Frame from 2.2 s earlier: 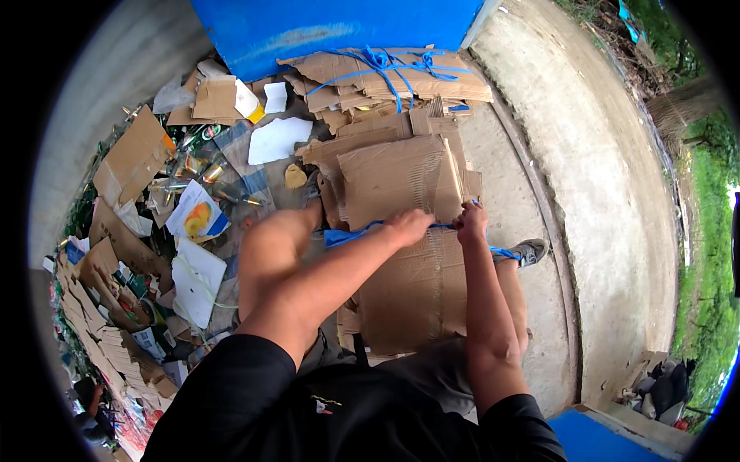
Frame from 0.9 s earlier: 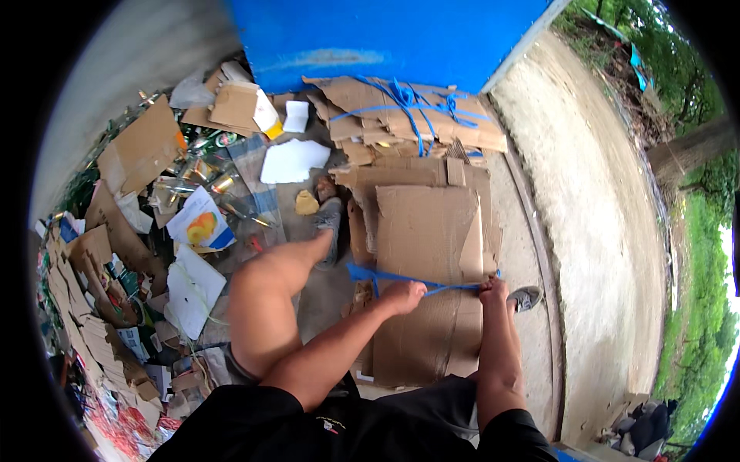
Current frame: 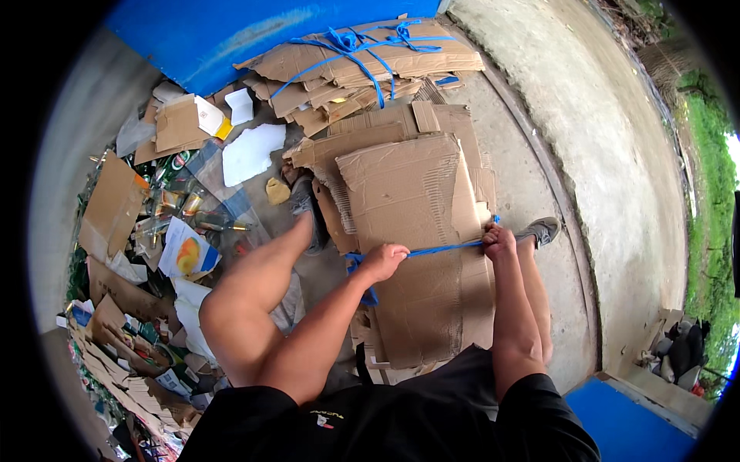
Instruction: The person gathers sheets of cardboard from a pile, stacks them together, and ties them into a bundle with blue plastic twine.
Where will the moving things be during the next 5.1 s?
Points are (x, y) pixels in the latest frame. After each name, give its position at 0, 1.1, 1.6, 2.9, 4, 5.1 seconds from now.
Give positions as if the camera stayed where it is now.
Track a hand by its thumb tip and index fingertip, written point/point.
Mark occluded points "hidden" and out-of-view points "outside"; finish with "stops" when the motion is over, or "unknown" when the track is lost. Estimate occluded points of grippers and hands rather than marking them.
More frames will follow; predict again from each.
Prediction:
blue plastic twine: (434, 249) (429, 250) (432, 250) (434, 242) (446, 237) (443, 232)
left hand: (406, 254)/(409, 252) (410, 250)/(412, 248) (409, 252)/(411, 249) (425, 247)/(437, 242) (436, 240)/(439, 235) (438, 232)/(440, 226)
right hand: (494, 222)/(494, 224) (438, 257)/(444, 239) (448, 228)/(444, 237) (438, 241)/(432, 245) (447, 244)/(449, 238) (450, 232)/(455, 231)

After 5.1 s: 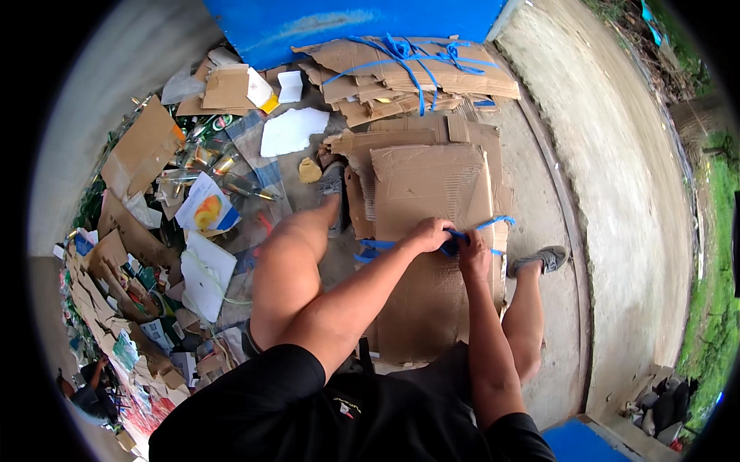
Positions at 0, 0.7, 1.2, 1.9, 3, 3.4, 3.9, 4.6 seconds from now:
blue plastic twine: (457, 236) (458, 236) (501, 219) hidden (448, 243) stops
blue plastic twine: hidden hidden (496, 399) (496, 399) (496, 399) (496, 399) (437, 406) (432, 401)
left hand: (452, 235)/(454, 230) (446, 238)/(448, 233) (443, 232)/(442, 234) (438, 231)/(435, 224) (377, 292)/(374, 286) (369, 313)/(368, 308) (364, 322)/(363, 315) (408, 348)/(418, 339)
right hand: (463, 237)/(467, 237) (459, 236)/(463, 236) (453, 234)/(458, 235) (451, 234)/(458, 235) (509, 282)/(510, 276) (531, 391)/(534, 386) (422, 393)/(427, 389) (433, 368)/(432, 367)

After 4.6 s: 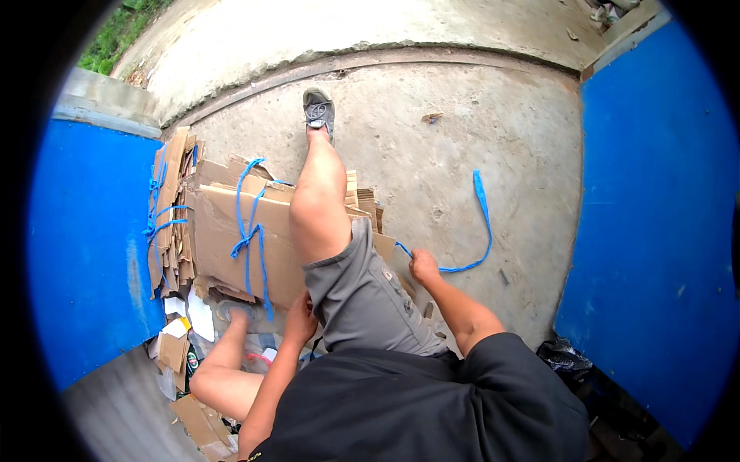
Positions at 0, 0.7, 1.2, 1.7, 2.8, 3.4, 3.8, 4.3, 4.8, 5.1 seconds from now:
blue plastic twine: (457, 269) (450, 236) (390, 247) (314, 260) (260, 238) (259, 245) (247, 259) (267, 242) (255, 243) (255, 252)
left hand: (316, 305)/(314, 291) (362, 273)/(369, 268) (356, 260)/(361, 262) (288, 241)/(304, 251) (258, 260)/(252, 250) (200, 242)/(202, 237) (187, 219)/(189, 212) (210, 232)/(213, 234) (237, 252)/(240, 252) (255, 266)/(262, 269)
right hand: (412, 258)/(413, 257) (405, 264)/(405, 264) (408, 224)/(408, 224) (424, 179)/(425, 178) (250, 248)/(256, 250) (255, 247)/(264, 249) (251, 258)/(258, 259) (260, 246)/(267, 247) (266, 241)/(270, 243) (249, 239)/(252, 241)

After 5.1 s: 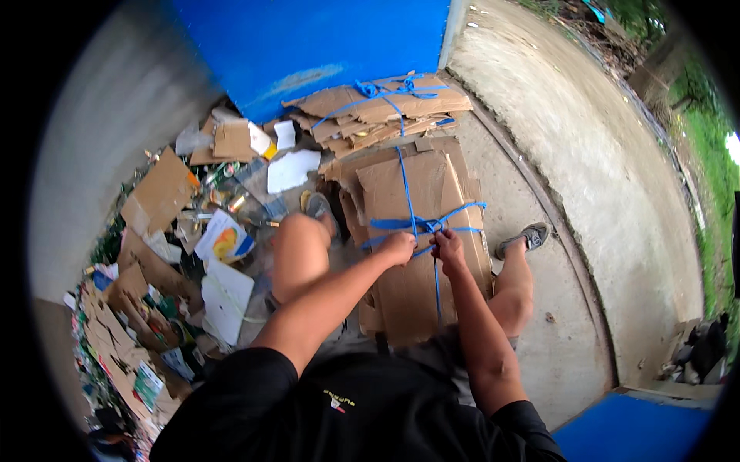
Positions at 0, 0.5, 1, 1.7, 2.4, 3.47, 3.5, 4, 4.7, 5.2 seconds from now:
blue plastic twine: (423, 239) (426, 235) (420, 220) (421, 234) (411, 236) (420, 220) (419, 220) (417, 222) (418, 228) (425, 227)
left hand: (416, 246)/(412, 252) (412, 246)/(414, 248) (400, 222)/(400, 224) (419, 222)/(413, 228) (405, 241)/(401, 242) (411, 237)/(408, 237) (410, 237)/(408, 237) (410, 241)/(405, 238) (418, 246)/(412, 244) (431, 256)/(423, 260)
right hand: (437, 232)/(435, 235) (451, 212)/(449, 214) (443, 196)/(439, 204) (422, 254)/(424, 253) (488, 191)/(483, 193) (425, 217)/(426, 215) (425, 219)/(426, 214) (422, 237)/(418, 233) (425, 229)/(426, 226) (411, 197)/(408, 198)

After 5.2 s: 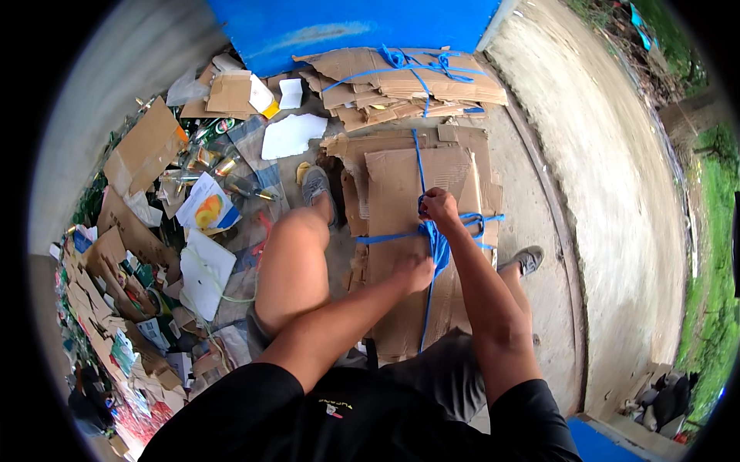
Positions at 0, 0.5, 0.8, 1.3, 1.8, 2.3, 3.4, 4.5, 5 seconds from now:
blue plastic twine: (434, 236) (436, 237) (438, 254) (439, 252) (430, 250) (428, 244) (430, 248) (433, 249) (436, 242)
left hand: (434, 269)/(424, 271) (431, 295)/(427, 296) (431, 320)/(427, 319) (423, 322)/(420, 322) (430, 260)/(421, 257) (415, 240)/(411, 236) (413, 252)/(413, 245) (428, 263)/(427, 266) (435, 251)/(432, 254)
right hand: (425, 199)/(421, 199) (427, 198)/(427, 198) (434, 218)/(434, 217) (437, 213)/(439, 215) (435, 213)/(437, 213) (438, 212)/(440, 213) (436, 212)/(438, 212) (426, 212)/(423, 211) (433, 208)/(431, 211)

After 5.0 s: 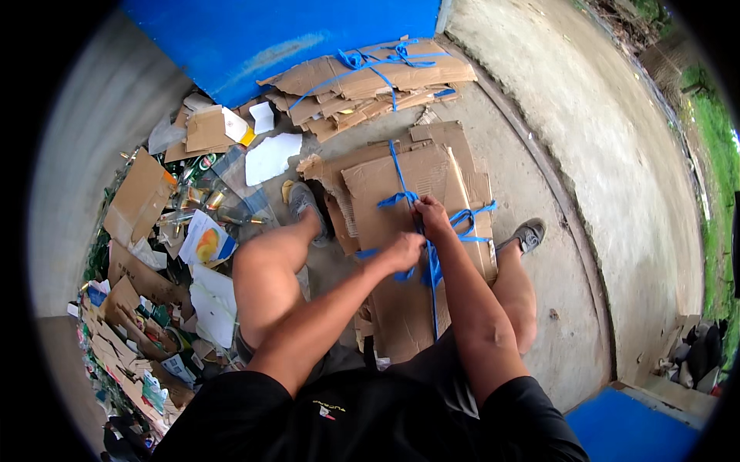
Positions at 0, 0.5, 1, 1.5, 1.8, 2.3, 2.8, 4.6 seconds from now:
left hand: (423, 244)/(421, 248) (417, 200)/(414, 203) (403, 202)/(400, 204) (405, 241)/(409, 240) (404, 251)/(402, 251) (414, 241)/(411, 244) (412, 243)/(408, 244) (403, 240)/(405, 238)
right hand: (416, 201)/(415, 204) (427, 199)/(426, 202) (427, 199)/(425, 201) (424, 200)/(423, 201) (426, 206)/(425, 204) (436, 207)/(434, 205) stops

